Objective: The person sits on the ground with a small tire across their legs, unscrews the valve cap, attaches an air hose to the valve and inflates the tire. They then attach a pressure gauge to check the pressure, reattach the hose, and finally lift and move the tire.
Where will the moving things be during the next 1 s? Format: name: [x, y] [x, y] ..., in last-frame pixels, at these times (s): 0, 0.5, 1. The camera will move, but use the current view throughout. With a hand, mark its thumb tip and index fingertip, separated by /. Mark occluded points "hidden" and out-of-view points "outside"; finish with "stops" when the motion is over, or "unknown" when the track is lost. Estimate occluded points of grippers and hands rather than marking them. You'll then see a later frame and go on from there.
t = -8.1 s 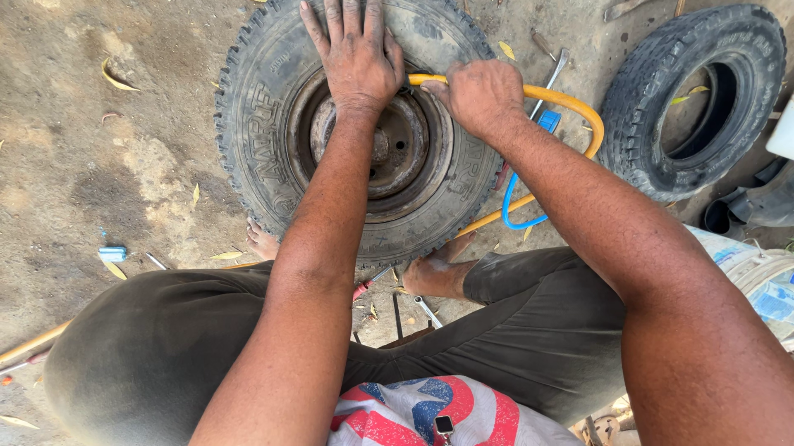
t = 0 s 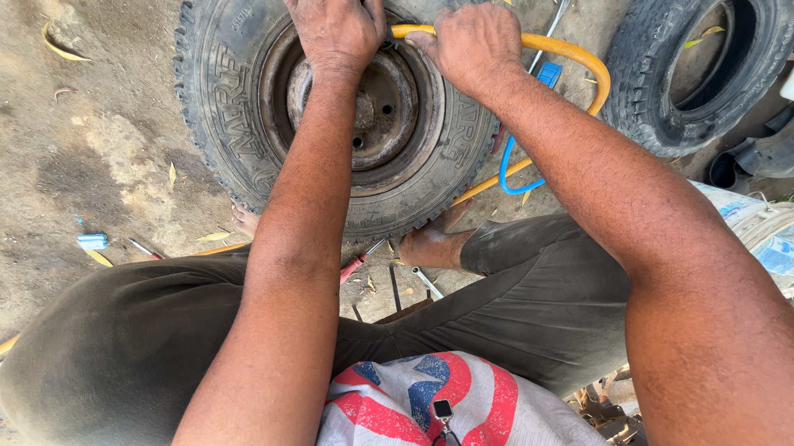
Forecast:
small tire on rusty rim: hidden [350, 93] [357, 127]
orange air hose: [577, 55] outside [592, 24]
right hand: [411, 39]/[455, 39] outside [516, 79]/[459, 69]

